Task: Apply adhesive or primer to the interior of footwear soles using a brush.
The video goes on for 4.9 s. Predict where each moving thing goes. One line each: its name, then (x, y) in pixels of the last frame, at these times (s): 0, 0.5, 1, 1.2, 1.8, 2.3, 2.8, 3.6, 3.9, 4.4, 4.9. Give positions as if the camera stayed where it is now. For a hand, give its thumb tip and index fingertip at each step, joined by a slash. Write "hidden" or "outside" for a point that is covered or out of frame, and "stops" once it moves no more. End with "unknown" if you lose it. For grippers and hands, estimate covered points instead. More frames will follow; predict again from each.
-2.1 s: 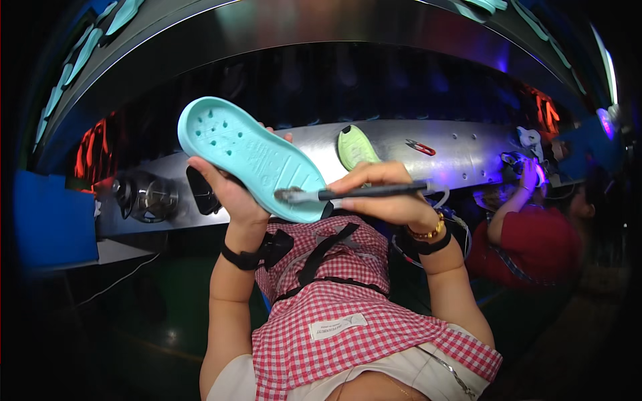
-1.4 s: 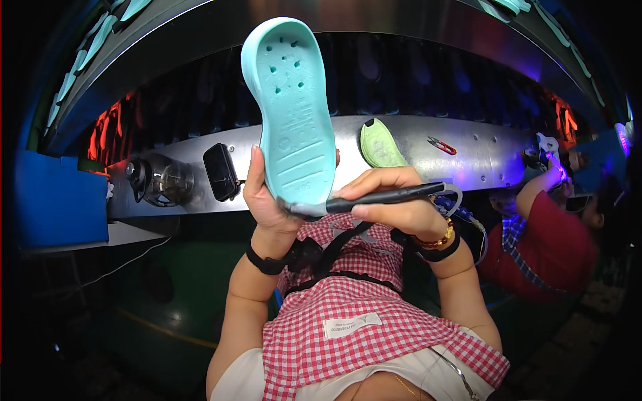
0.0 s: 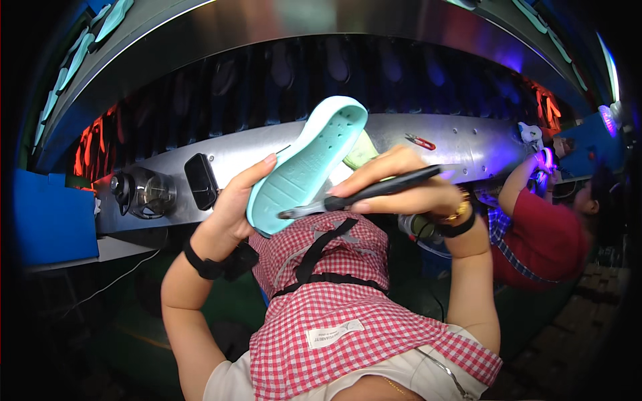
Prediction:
black-handled glue brush: (356, 194) (346, 188) (384, 149) (379, 151) (389, 151) (358, 144) (311, 185) (340, 181) (336, 171) (347, 180) (327, 185)
turquoise shoe sole: (306, 165) (283, 137) outside outside outside outside outside hidden hidden hidden hidden
turquoise shoe sole: hidden hidden outside outside outside (294, 159) (280, 166) (295, 176) (272, 169) (234, 163) (268, 133)
left hand: (275, 155)/(302, 155) (239, 146)/(271, 135) unknown
right hand: (362, 212)/(344, 192) (351, 197)/(341, 180) (392, 152)/(384, 141) (382, 155)/(375, 145) (388, 155)/(385, 144) (361, 148)/(354, 136) (305, 192)/(297, 178) (342, 194)/(327, 181) (334, 184)/(322, 166) (339, 201)/(328, 184) (331, 188)/(322, 177)

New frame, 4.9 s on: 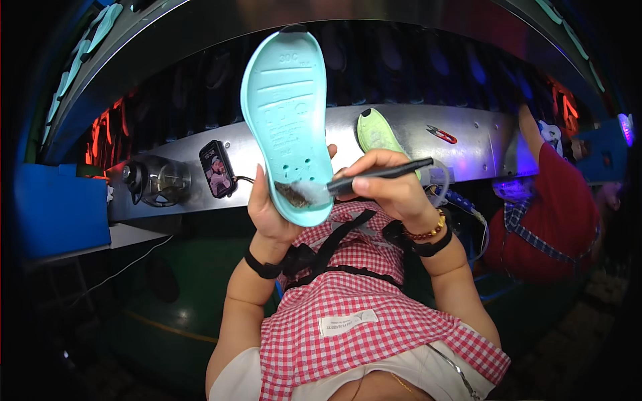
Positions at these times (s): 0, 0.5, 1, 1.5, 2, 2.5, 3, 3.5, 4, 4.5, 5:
black-handled glue brush: (351, 182) (377, 202) (393, 194) (377, 174) (362, 213) (371, 191) (363, 212) (376, 240) (394, 220) (371, 171) (389, 188)
turquoise shoe sole: (289, 125) (348, 157) (321, 182) (309, 182) (292, 176) (260, 149) (283, 116) (309, 116) (344, 177) (340, 147) (320, 113)
left hand: (233, 164)/(279, 126) (302, 160)/(336, 154) (266, 173)/(299, 172) (251, 153)/(326, 139) (224, 168)/(291, 129) (181, 163)/(252, 102) (235, 152)/(290, 114) (247, 129)/(307, 111) (316, 160)/(332, 165) (293, 145)/(329, 147) (268, 124)/(303, 111)
right hand: (356, 186)/(346, 174) (377, 217)/(366, 205) (395, 213)/(385, 201) (370, 185)/(363, 168) (354, 225)/(343, 210) (374, 202)/(364, 187) (356, 224)/(344, 210) (374, 258)/(365, 249) (398, 227)/(379, 222) (369, 187)/(357, 169) (387, 200)/(379, 182)

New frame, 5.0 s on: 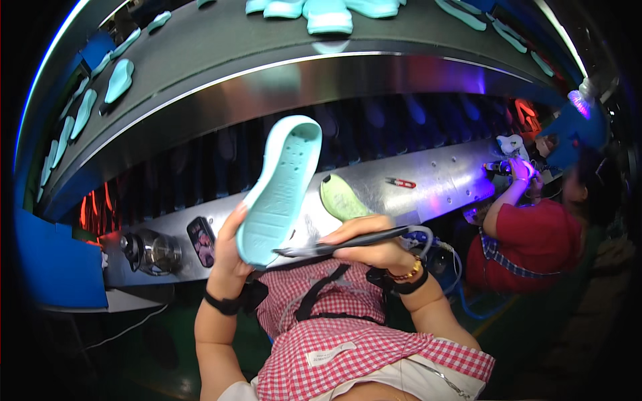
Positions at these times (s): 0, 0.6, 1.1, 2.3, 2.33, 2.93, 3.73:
black-handled glue brush: (339, 244) (375, 198) (370, 193) (378, 196) (379, 195) (376, 199) (375, 186)
turquoise shoe sole: (281, 190) (158, 53) stops
turquoise shoe sole: (285, 7) (285, 7) (285, 7) (272, 0) (275, 0) outside (257, 181)
turquoise shoe sole: (328, 16) (328, 16) outside (392, 2) stops
left hand: (240, 207)/(265, 192) (293, 29)/(286, 3) (311, 24)/(316, 14) (260, 22)/(250, 13) (265, 20)/(256, 10) (336, 13)/(342, 4) (241, 194)/(273, 179)
right hand: (339, 253)/(330, 241) (379, 200)/(374, 194) (372, 193)/(369, 187) (380, 198)/(376, 193) (381, 198)/(378, 194) (378, 201)/(374, 196) (374, 189)/(371, 180)

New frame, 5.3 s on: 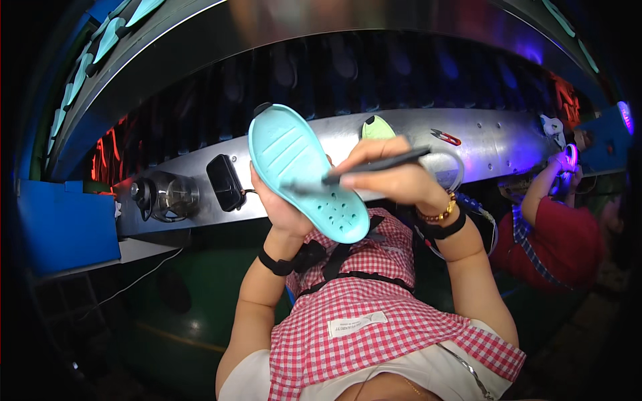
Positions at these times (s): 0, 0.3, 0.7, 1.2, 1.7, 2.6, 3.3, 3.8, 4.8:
black-handled glue brush: (353, 173) (358, 205) (359, 190) (364, 220) (382, 210) (353, 217) (370, 225) (353, 193) (370, 215)
turquoise shoe sole: (304, 172) (267, 168) (250, 162) (330, 141) (331, 186) (287, 172) (261, 168) (280, 137) (339, 152)
left hand: (250, 163)/(301, 137) (211, 178)/(258, 130) (190, 184)/(243, 123) (281, 159)/(317, 146) (286, 180)/(318, 174) (237, 167)/(291, 138) (197, 184)/(259, 132) (229, 184)/(272, 135) (296, 146)/(325, 146)
right hand: (347, 204)/(335, 189) (359, 217)/(346, 203) (363, 199)/(352, 185) (364, 233)/(350, 222) (389, 222)/(373, 216) (343, 220)/(336, 209) (370, 240)/(358, 230) (359, 196)/(348, 184) (372, 222)/(355, 214)

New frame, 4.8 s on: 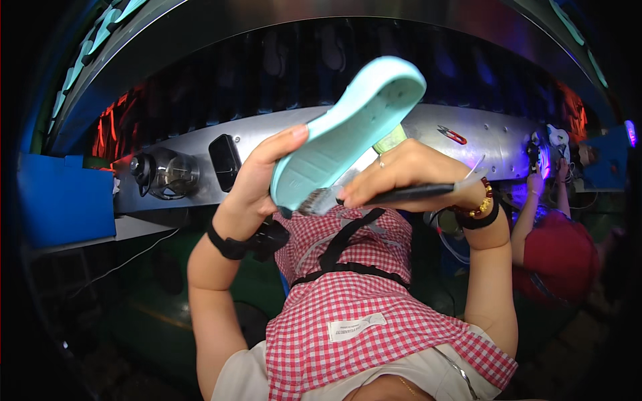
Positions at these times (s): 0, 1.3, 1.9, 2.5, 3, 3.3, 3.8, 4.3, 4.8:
black-handled glue brush: (373, 197) (450, 143) (440, 156) (432, 152) (393, 158) (384, 126) (388, 181) (389, 208) (383, 201)
turquoise shoe sole: (346, 135) (248, 38) outside stops
turquoise shoe sole: hidden outside outside outside (346, 156) (342, 161) (320, 159) (320, 157) (284, 142)
left hand: (303, 124)/(332, 127) (179, 65)/(241, 34) outside (225, 24)/(240, 11) (282, 136)/(325, 123) (290, 136)/(338, 124) (266, 135)/(318, 121) (255, 141)/(320, 121) (206, 147)/(277, 97)
right hand: (375, 206)/(358, 195) (456, 148)/(449, 130) (435, 160)/(436, 144) (428, 158)/(427, 142) (389, 164)/(384, 151) (377, 127)/(372, 117) (377, 194)/(369, 180) (377, 224)/(367, 204) (380, 216)/(370, 199)

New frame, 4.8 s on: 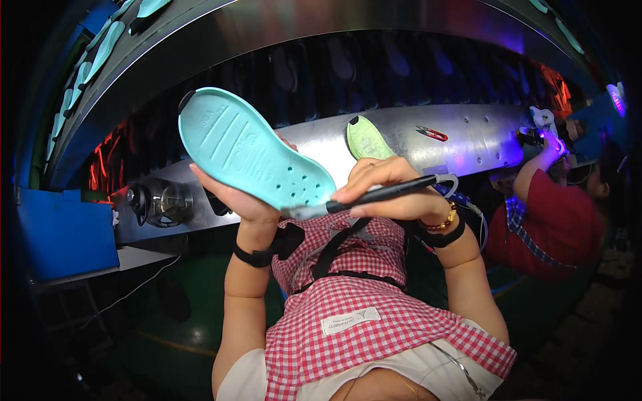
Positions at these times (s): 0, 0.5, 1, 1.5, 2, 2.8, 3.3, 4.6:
black-handled glue brush: (356, 199) (367, 213) (377, 218) (374, 204) (342, 185) (357, 194) (336, 189) (369, 203)
turquoise shoe sole: (253, 155) (312, 127) (329, 186) (298, 178) (292, 173) (240, 157) (257, 129) (318, 180)
left hand: (193, 169)/(250, 117) (260, 151)/(298, 139) (301, 172)/(319, 176) (241, 188)/(278, 182) (242, 165)/(297, 140) (179, 174)/(238, 122) (225, 161)/(268, 126) (296, 170)/(317, 171)
right hand: (356, 215)/(343, 200) (363, 223)/(348, 209) (381, 232)/(366, 227) (376, 218)/(368, 209) (333, 195)/(325, 180) (354, 212)/(341, 200) (334, 199)/(322, 186) (378, 207)/(358, 212)

